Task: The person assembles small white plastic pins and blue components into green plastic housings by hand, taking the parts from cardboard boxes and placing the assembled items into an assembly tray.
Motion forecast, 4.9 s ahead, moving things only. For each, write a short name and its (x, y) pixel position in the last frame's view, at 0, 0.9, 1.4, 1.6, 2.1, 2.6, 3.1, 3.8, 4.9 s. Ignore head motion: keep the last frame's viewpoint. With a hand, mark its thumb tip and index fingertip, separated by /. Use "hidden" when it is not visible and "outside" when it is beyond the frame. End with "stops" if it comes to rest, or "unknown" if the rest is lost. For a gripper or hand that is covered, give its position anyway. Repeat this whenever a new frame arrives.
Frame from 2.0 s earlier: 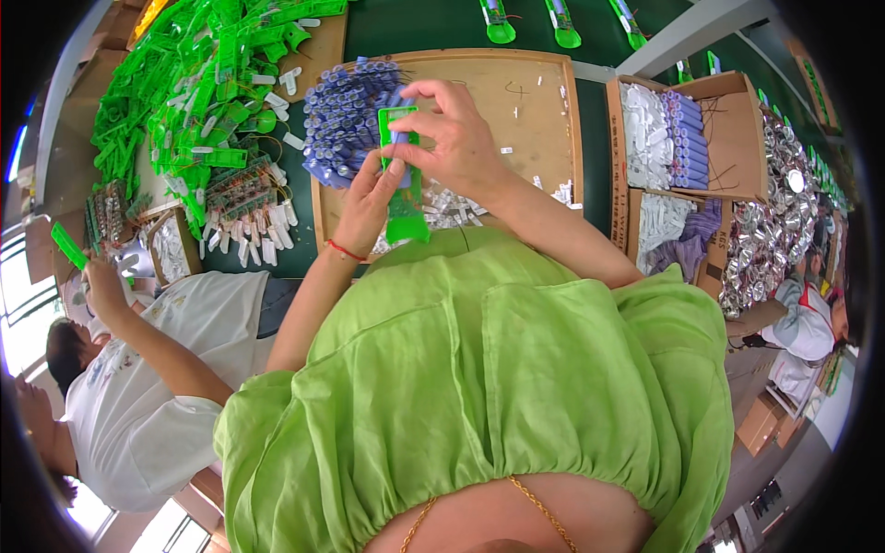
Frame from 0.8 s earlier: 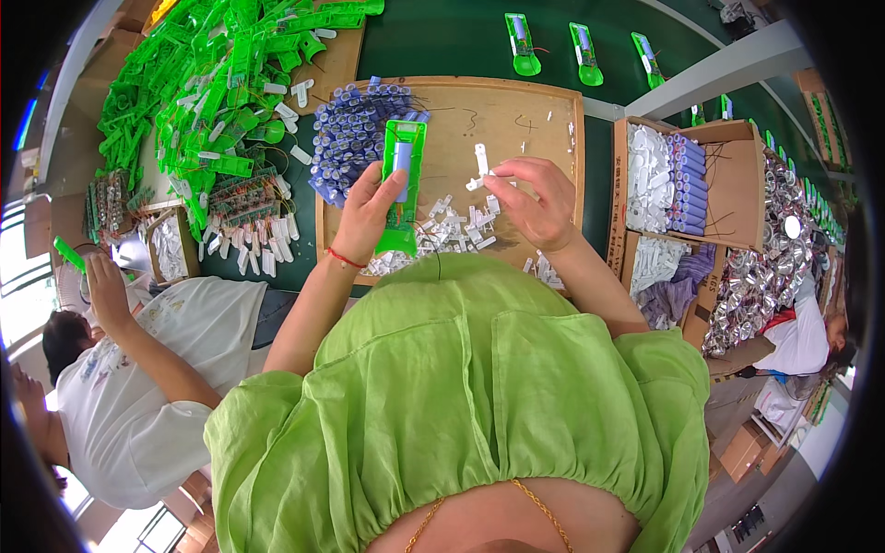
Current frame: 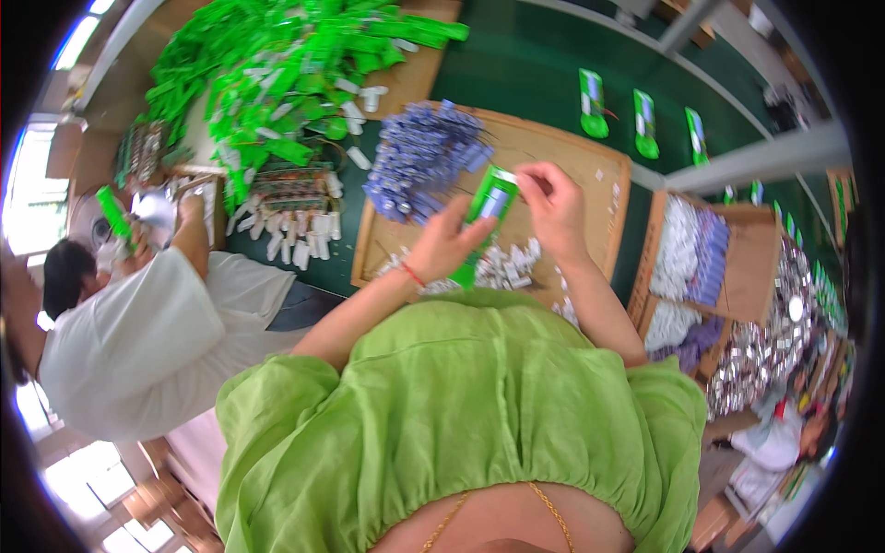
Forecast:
green plastic housing: (483, 221) (454, 114) (459, 98) (472, 85) (507, 72) (538, 84) stops
green plastic housing: hidden hidden hidden hidden (305, 36) (370, 42) (459, 167) (501, 203) (430, 156)
blue cylindrical battery: (492, 205) (468, 93) (472, 81) (483, 72) (517, 56) (545, 75) stops
small white plastic pin: (506, 176) (471, 71) hidden hidden hidden hidden hidden hidden hidden
left hand: (492, 223)/(476, 220) (463, 93)/(467, 106) (471, 77)/(472, 93) (420, 53)/(409, 50) (332, 41)/(317, 40) (395, 61)/(371, 56) (466, 214)/(469, 177) (494, 262)/(485, 224) (437, 166)/(443, 154)
right hand: (520, 179)/(520, 175) (478, 68)/(477, 75) (480, 60)/(479, 65) (493, 50)/(494, 53) (492, 58)/(505, 38) (430, 197)/(420, 186) (515, 131)/(517, 116) (542, 118)/(515, 127) (445, 193)/(460, 195)

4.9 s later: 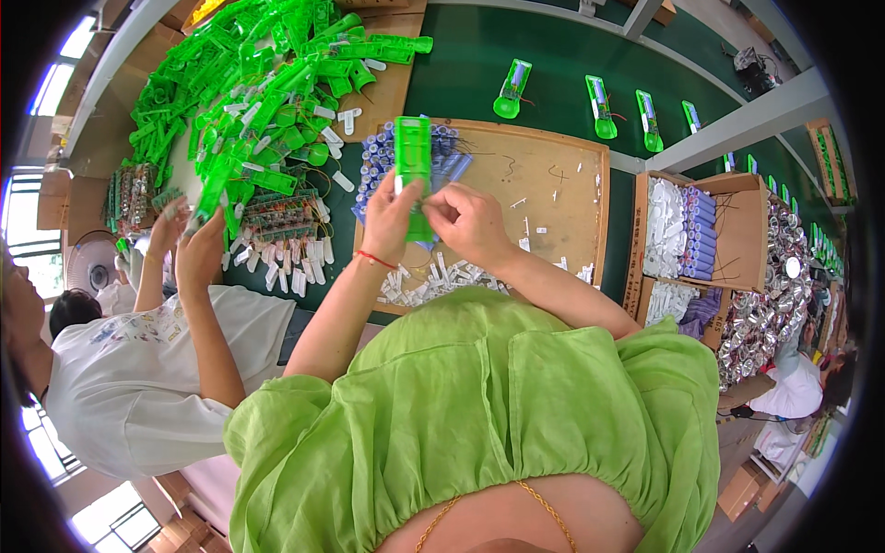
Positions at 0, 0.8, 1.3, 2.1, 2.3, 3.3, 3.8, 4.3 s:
green plastic housing: (412, 173) (434, 177) (455, 212) (451, 234) (444, 233) (469, 236) (459, 216) (484, 91)
blue cylindrical battery: hidden (473, 147) (480, 206) (457, 210) (448, 210) (473, 219) (467, 195) (490, 75)
small white plastic pin: hidden hidden hidden hidden (521, 241) (479, 188) (472, 167) hidden
left hand: (420, 182)/(424, 170) (439, 191)/(437, 169) (457, 227)/(453, 189) (456, 220)/(460, 221) (440, 215)/(444, 218) (473, 232)/(471, 219) (471, 217)/(470, 204) (363, 187)/(345, 180)
right hand: (431, 207)/(445, 207) (487, 143)/(498, 130) (477, 191)/(488, 179) (529, 238)/(530, 222) (521, 246)/(528, 240) (498, 192)/(496, 185) (483, 164)/(489, 159) (504, 58)/(510, 57)

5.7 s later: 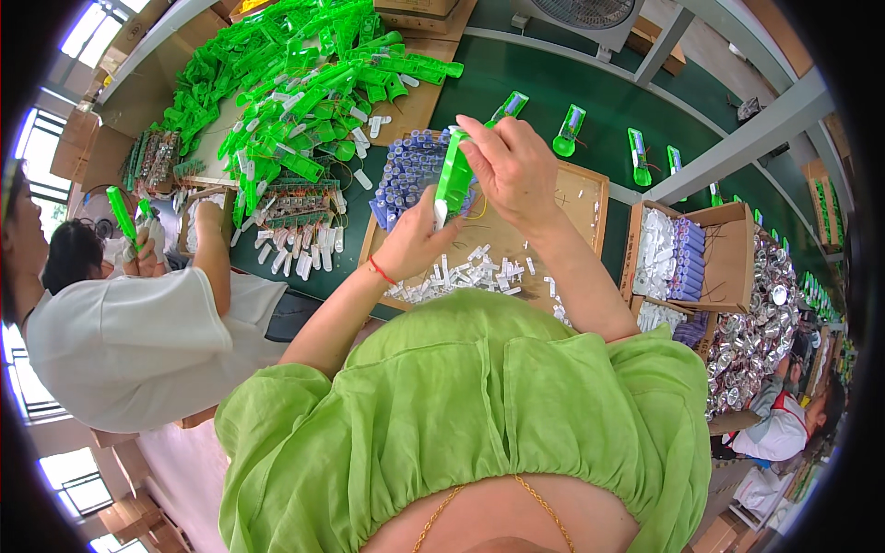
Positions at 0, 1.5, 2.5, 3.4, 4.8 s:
green plastic housing: (454, 180) (396, 176) (466, 190) (439, 237) (465, 220)
blue cylindrical battery: hidden hidden (485, 170) (452, 213) (471, 199)
left hand: (462, 225)/(453, 193) (401, 190)/(400, 175) (466, 209)/(465, 182) (436, 232)/(440, 235) (465, 222)/(468, 215)
right hand: (467, 155)/(468, 122) (483, 196)/(482, 192) (486, 176)/(497, 167) (491, 234)/(495, 221) (522, 191)/(534, 191)

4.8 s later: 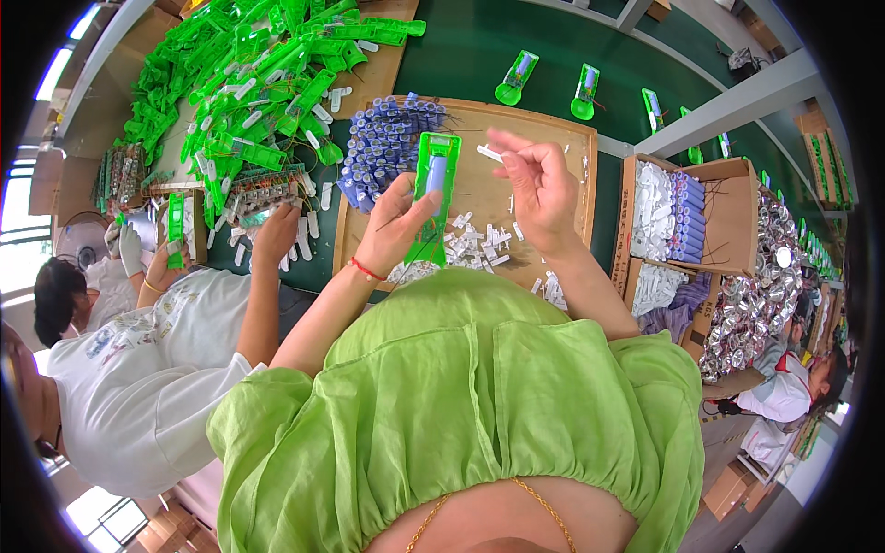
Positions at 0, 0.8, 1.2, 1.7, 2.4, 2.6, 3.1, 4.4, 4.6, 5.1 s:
green plastic housing: (433, 198) (409, 200) (413, 211) (421, 177) (449, 70) (460, 68) (472, 63) stops
green plastic housing: hidden hidden hidden hidden hidden (319, 103) (299, 77) (446, 200) (453, 196) (448, 212)
blue cylindrical battery: (436, 176) (435, 183) (441, 194) (440, 163) (447, 52) (455, 53) (472, 53) stops
small white plastic pin: (489, 153) (456, 166) (462, 183) (460, 140) hidden hidden hidden hidden hidden hidden
left hand: (437, 196)/(440, 186) (431, 196)/(424, 193) (432, 210)/(430, 202) (436, 182)/(430, 175) (357, 80)/(337, 68) (320, 122)/(304, 111) (314, 64)/(315, 63) (453, 237)/(440, 191) (451, 246)/(440, 224) (448, 266)/(434, 241)
right hand: (497, 159)/(511, 156) (474, 168)/(467, 161) (469, 179)/(464, 172) (464, 148)/(463, 133) (460, 82)/(467, 86) (468, 79)/(478, 78) (347, 169)/(338, 158) (441, 143)/(449, 107) (506, 92)/(443, 132) (457, 135)/(449, 156)

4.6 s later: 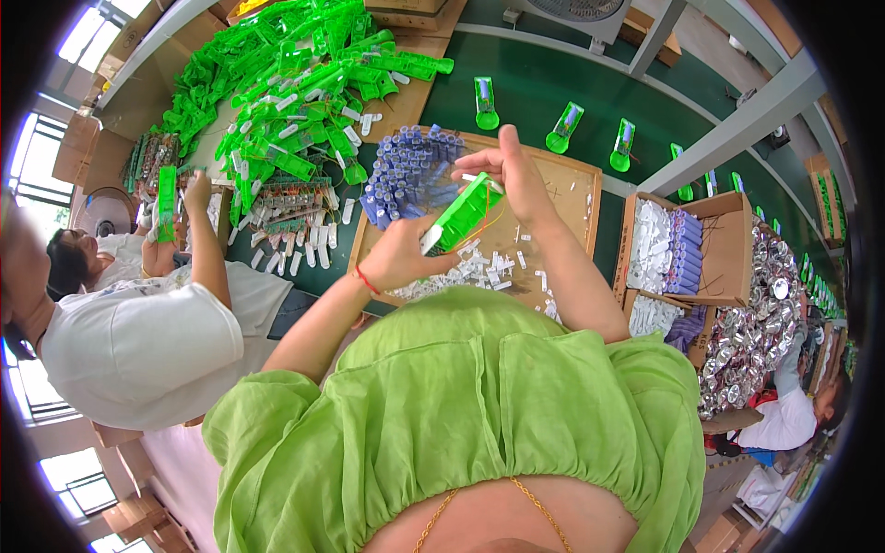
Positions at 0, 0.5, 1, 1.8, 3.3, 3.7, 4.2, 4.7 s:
green plastic housing: (463, 216) (458, 230) (456, 210) (415, 183) (446, 199) (437, 235) (410, 232) (431, 226)
blue cylindrical battery: hidden hidden hidden hidden (460, 186) (443, 206) (414, 208) (436, 207)
left hand: (457, 261)/(449, 241) (453, 279)/(443, 256) (441, 269)/(445, 211) (410, 189)/(416, 175) (451, 210)/(456, 192) (441, 226)/(448, 216) (417, 219)/(424, 223) (438, 213)/(443, 215)
right hand: (514, 127)/(459, 161) (470, 161)/(463, 182) (474, 129)/(456, 174) (423, 211)/(433, 213) (468, 188)/(476, 161) (446, 216)/(451, 193) (509, 229)/(513, 214) (521, 214)/(516, 204)

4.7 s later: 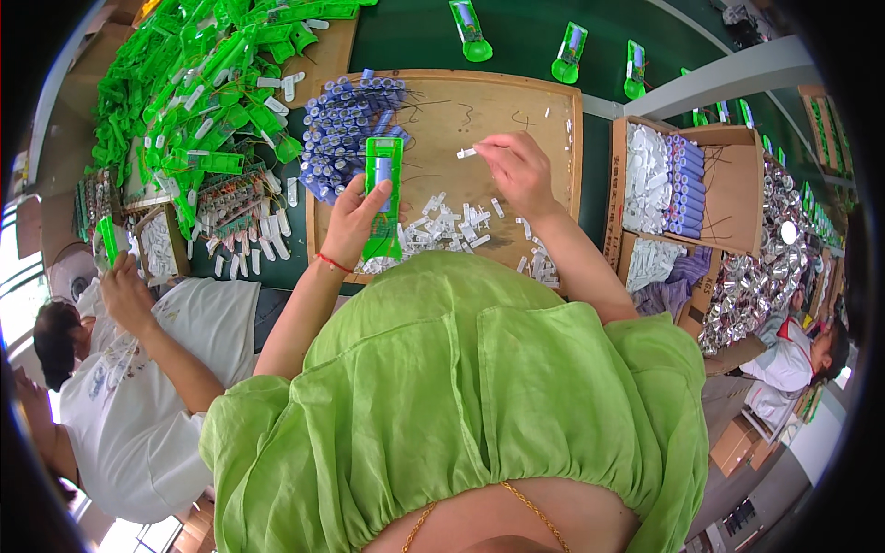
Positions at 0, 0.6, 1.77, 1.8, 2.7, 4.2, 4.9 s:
green plastic housing: (382, 196) (405, 195) (423, 39) (435, 35) stops
green plastic housing: hidden hidden (280, 87) (276, 85) (332, 149) (330, 174) (316, 189)
blue cylindrical battery: (383, 173) (410, 176) (426, 24) (442, 21) stops
small white plastic pin: (466, 152) (406, 146) hidden hidden hidden hidden hidden
left hand: (385, 183)/(392, 181) (416, 199)/(413, 179) (294, 95)/(283, 92) (289, 96)/(285, 90) (361, 184)/(350, 144) (335, 179)/(322, 155) (319, 191)/(320, 182)
right hand: (487, 161)/(479, 151) (423, 154)/(427, 141) (420, 5)/outside (408, 8)/outside (380, 101)/(386, 88) (347, 213)/(355, 210) (638, 162)/(647, 156)

